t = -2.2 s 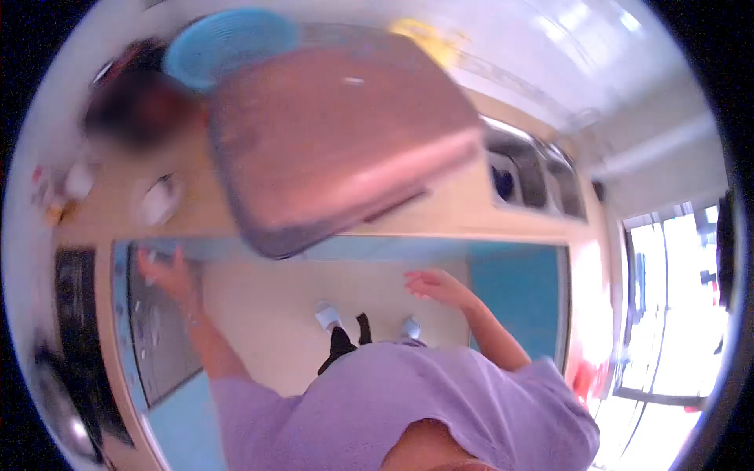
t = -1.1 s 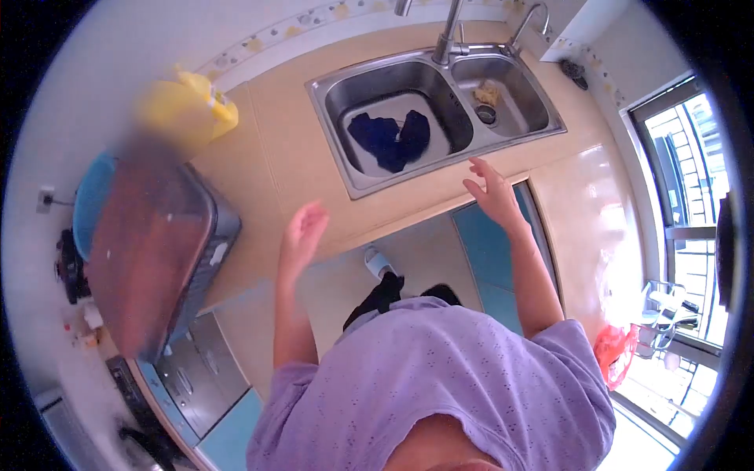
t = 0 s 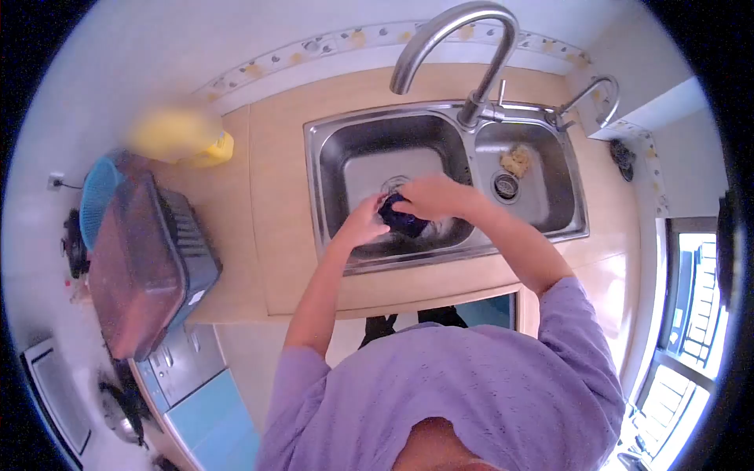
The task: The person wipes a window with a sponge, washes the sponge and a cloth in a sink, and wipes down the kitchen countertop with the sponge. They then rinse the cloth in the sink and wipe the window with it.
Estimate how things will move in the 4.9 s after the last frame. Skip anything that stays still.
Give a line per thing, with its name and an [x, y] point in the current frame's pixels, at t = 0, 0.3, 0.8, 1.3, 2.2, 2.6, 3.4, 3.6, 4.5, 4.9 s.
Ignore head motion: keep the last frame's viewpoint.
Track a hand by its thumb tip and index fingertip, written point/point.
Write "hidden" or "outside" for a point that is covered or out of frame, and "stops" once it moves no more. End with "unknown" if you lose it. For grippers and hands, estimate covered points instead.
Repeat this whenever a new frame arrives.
dark blue cloth: [403, 215] [418, 184] [406, 180] [445, 175] [418, 229] [421, 215] [392, 180] [397, 195] [385, 156] [398, 198]
left hand: [389, 223]/[386, 197] [411, 210]/[401, 194] [355, 199]/[349, 197] [436, 217]/[433, 197] [425, 207]/[421, 204] [399, 216]/[390, 214] [376, 212]/[377, 206] [382, 242]/[377, 234] [365, 95]/[361, 87] [374, 177]/[373, 160]
right hand: [396, 207]/[414, 202] [421, 154]/[430, 155] [438, 128]/[441, 133] [450, 130]/[436, 133] [422, 223]/[418, 210] [455, 189]/[452, 175] [406, 208]/[409, 205] [410, 236]/[413, 233] [428, 191]/[429, 182] [413, 196]/[416, 205]

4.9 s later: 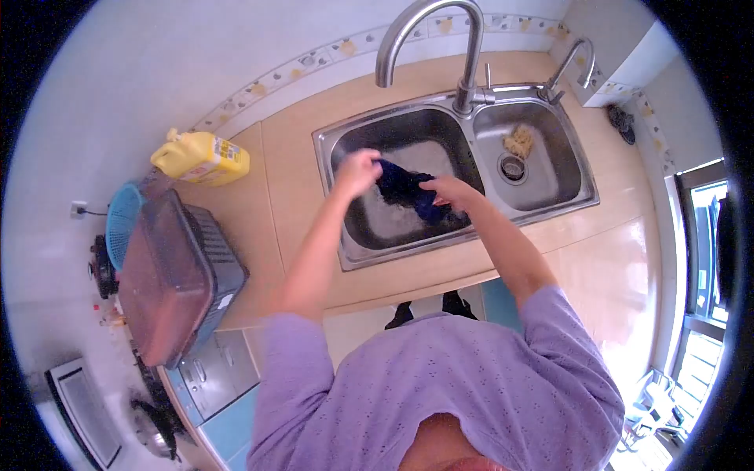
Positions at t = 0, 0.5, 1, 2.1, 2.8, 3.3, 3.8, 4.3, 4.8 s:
dark blue cloth: [408, 190] [412, 169] [410, 195] [392, 75] [413, 191] [393, 161] [416, 170] [427, 175] [375, 173]
left hand: [381, 171]/[378, 156] [394, 188]/[385, 180] [410, 190]/[408, 171] outside [388, 242]/[387, 240] [375, 121]/[350, 79] unknown
right hand: [420, 185]/[426, 194] [436, 149]/[432, 151] [414, 194]/[411, 163] unknown

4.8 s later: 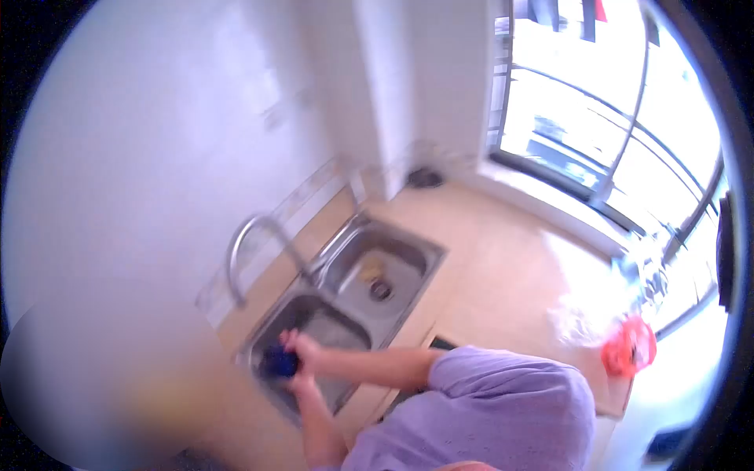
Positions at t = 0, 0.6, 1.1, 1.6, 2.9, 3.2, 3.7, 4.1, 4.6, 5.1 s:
dark blue cloth: [279, 361] [297, 354] [306, 349] [274, 341] [298, 353] [289, 354] [267, 356] [298, 420] [337, 446] [508, 468]
left hand: [270, 356]/[276, 343] [293, 336]/[292, 338] [311, 350]/[310, 341] [255, 337]/[258, 336] [312, 340]/[308, 346] [313, 347]/[309, 353] [242, 363]/[251, 349] [225, 415]/[245, 394] [284, 437]/[277, 412] outside/[489, 466]
right hand: [286, 345]/[279, 340] [313, 361]/[309, 349] [312, 326]/[305, 339] [277, 321]/[277, 314] [296, 385]/[291, 383] [301, 392]/[297, 388] [265, 329]/[270, 320] [268, 435]/[265, 418] [368, 434]/[357, 412] [524, 457]/[511, 442]

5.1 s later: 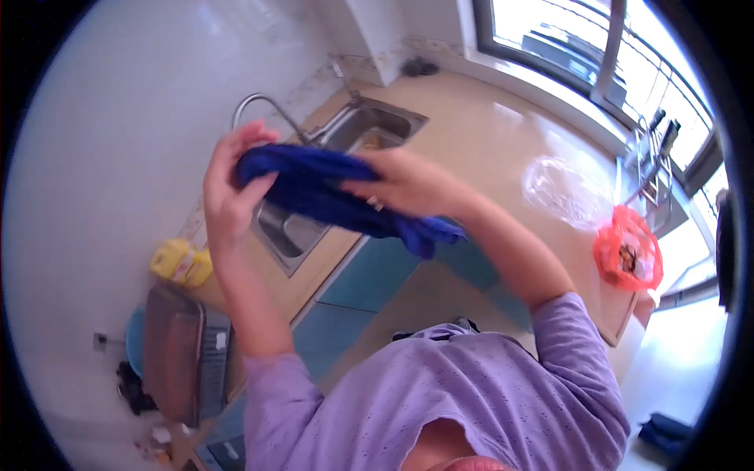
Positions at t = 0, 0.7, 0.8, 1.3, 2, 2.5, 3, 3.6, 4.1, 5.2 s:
dark blue cloth: [330, 191] [327, 241] [325, 248] [356, 164] [475, 155] [478, 146] [455, 104] [505, 101] [531, 102] outside
left hand: [273, 177]/[262, 125] [272, 182]/[313, 200] [281, 182]/[330, 221] [283, 108]/[306, 102] [405, 167]/[406, 179] [427, 160]/[423, 155] [404, 124]/[407, 125] [457, 138]/[456, 139] [458, 140]/[457, 141] [473, 152]/[471, 136]
right hand: [351, 187]/[344, 173] [340, 172]/[328, 156] [336, 184]/[322, 167] [438, 65]/[415, 61] [521, 195]/[513, 186] [482, 180]/[499, 162] [444, 107]/[454, 96] [491, 96]/[509, 95] [542, 93]/[542, 96] outside

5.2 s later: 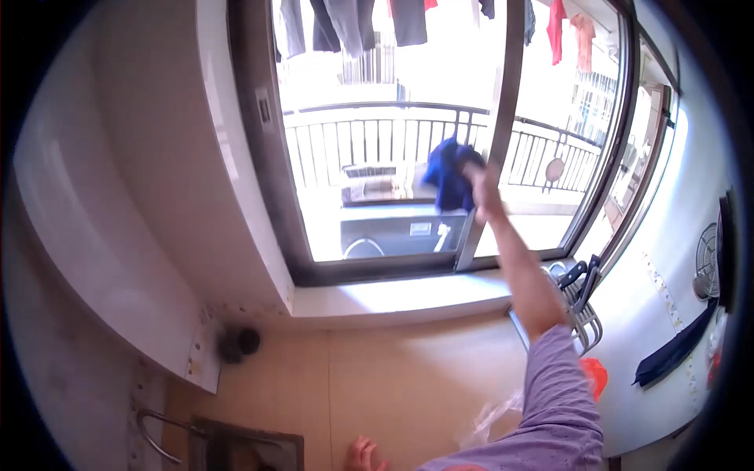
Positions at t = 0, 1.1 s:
dark blue cloth: [452, 175] [398, 79]
left hand: [389, 461]/[376, 448] [375, 453]/[370, 447]
right hand: [461, 164]/[456, 151] [393, 93]/[377, 74]

